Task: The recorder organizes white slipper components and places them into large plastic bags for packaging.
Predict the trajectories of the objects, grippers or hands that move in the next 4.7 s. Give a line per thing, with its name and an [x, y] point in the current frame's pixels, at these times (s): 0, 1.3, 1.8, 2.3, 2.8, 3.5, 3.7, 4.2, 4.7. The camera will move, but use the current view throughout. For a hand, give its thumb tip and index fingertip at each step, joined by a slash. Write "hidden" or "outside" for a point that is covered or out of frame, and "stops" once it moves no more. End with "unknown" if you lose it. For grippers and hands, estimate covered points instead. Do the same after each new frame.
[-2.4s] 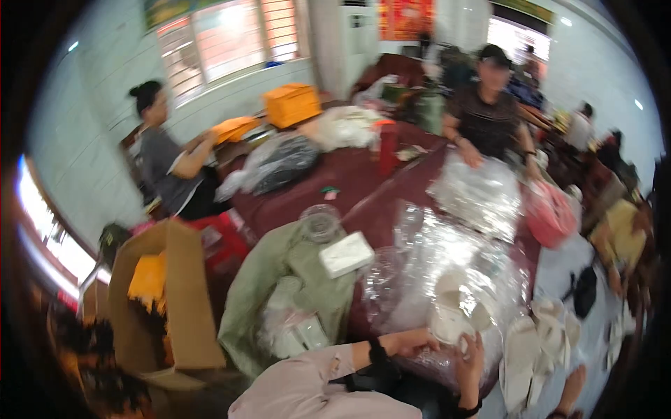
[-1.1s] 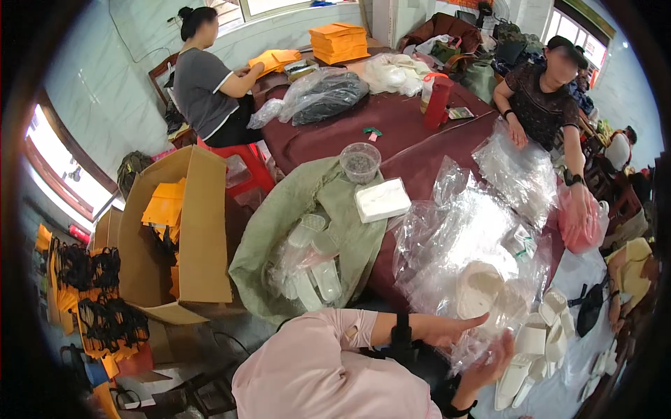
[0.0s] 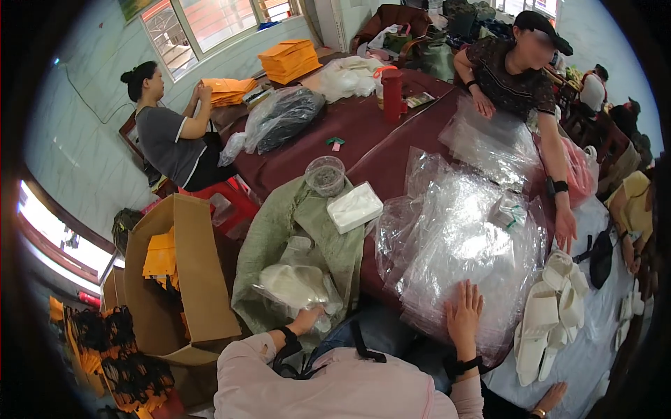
bagged pair of white slippers: [297, 286] hidden hidden hidden hidden hidden hidden [301, 264] [301, 264]
pair of white slippers: hidden [535, 328] [535, 328] [535, 328] [532, 324] [547, 326] [547, 323] [543, 324] [513, 330]
left hand: [320, 301]/[322, 307] [333, 263]/[332, 267] [329, 254]/[329, 257] [376, 294]/[377, 293] [430, 303]/[444, 286] [438, 309]/[449, 291] [438, 308]/[449, 290] [443, 314]/[456, 296] [442, 312]/[453, 290]
right hand: [450, 304]/[464, 284] [446, 295]/[469, 279] [465, 307]/[488, 293] [473, 308]/[496, 295] [531, 321]/[542, 322] [558, 323]/[571, 325] [548, 315]/[572, 314] [545, 319]/[549, 316] [535, 336]/[528, 324]

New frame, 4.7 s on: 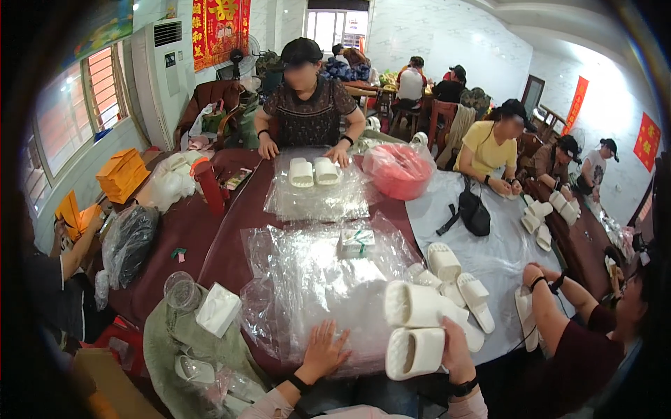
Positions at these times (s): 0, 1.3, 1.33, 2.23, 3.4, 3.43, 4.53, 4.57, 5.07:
pair of white slippers: [421, 328] [399, 362] [399, 361] [399, 367] [409, 353] [408, 355] [376, 325] [375, 325] [379, 336]
clear plastic bag: [325, 293] [333, 292] [333, 292] [334, 292] [338, 285] [339, 287] [338, 289] [337, 288] [338, 282]
left hand: [351, 351]/[348, 330] [353, 322]/[356, 312] [353, 323]/[356, 312] [362, 337]/[378, 319] [363, 312]/[371, 293] [366, 315]/[375, 295] [373, 350]/[386, 330] [372, 351]/[385, 331] [315, 347]/[312, 334]
right hand: [444, 320]/[431, 316] [419, 357]/[408, 359] [418, 357]/[408, 359] [413, 360]/[405, 365] [425, 354]/[417, 355] [426, 354]/[418, 356] [373, 328]/[361, 318] [372, 328]/[362, 318] [388, 339]/[384, 331]

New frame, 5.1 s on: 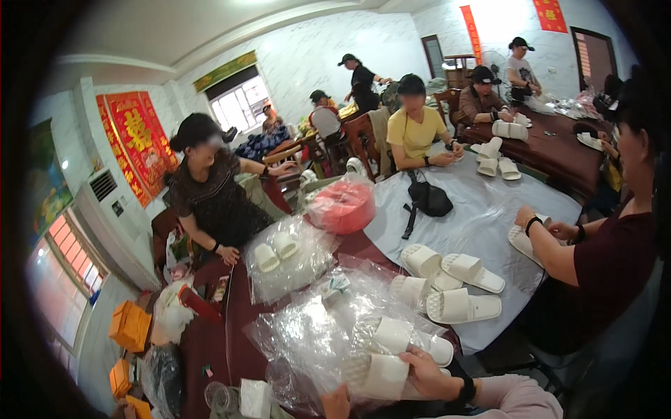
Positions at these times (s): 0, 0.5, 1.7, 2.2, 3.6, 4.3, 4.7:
pair of white slippers: [392, 357] [401, 335] [391, 346] [388, 342] [379, 338] [366, 346] [362, 346]
clear plastic bag: [341, 330] [348, 297] [357, 326] [354, 322] [349, 325] [344, 334] [350, 334]
left hand: [350, 392]/[343, 383] [361, 358]/[363, 349] [357, 368]/[361, 359] [358, 365]/[356, 357] [383, 376]/[393, 362] [358, 368]/[375, 357] [350, 368]/[368, 356]
right hand: [399, 356]/[394, 351] [407, 345]/[407, 337] [397, 355]/[395, 347] [399, 349]/[393, 341] [387, 336]/[369, 333] [395, 349]/[393, 336] [420, 339]/[425, 316]

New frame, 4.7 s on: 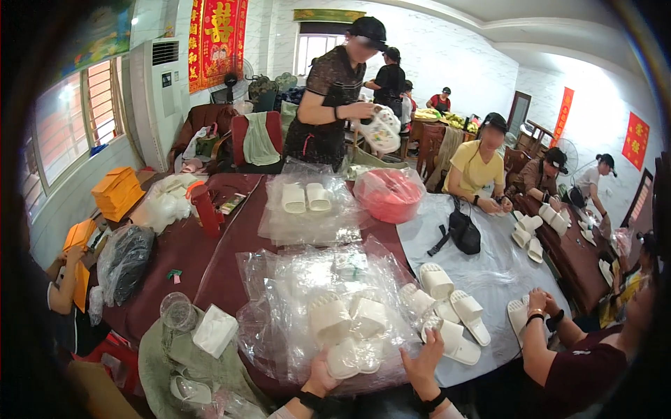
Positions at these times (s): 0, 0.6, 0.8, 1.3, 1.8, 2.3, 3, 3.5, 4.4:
pair of white slippers: [348, 331] [349, 328] [344, 325] [345, 326] [346, 321] [339, 318] [341, 318] [340, 321] [346, 323]
left hand: [326, 346]/[347, 343] [335, 346]/[345, 342] [340, 348]/[340, 337] [333, 347]/[345, 343] [345, 354]/[349, 349] [348, 357]/[350, 350] [342, 355]/[347, 361] [342, 360]/[339, 350] [354, 372]/[359, 360]
right hand: [405, 350]/[424, 333] [398, 355]/[398, 351] [402, 360]/[406, 357] [378, 366]/[372, 341] [381, 360]/[375, 343] [370, 357]/[374, 349] [397, 346]/[401, 338] [388, 353]/[394, 342] [370, 352]/[365, 342]

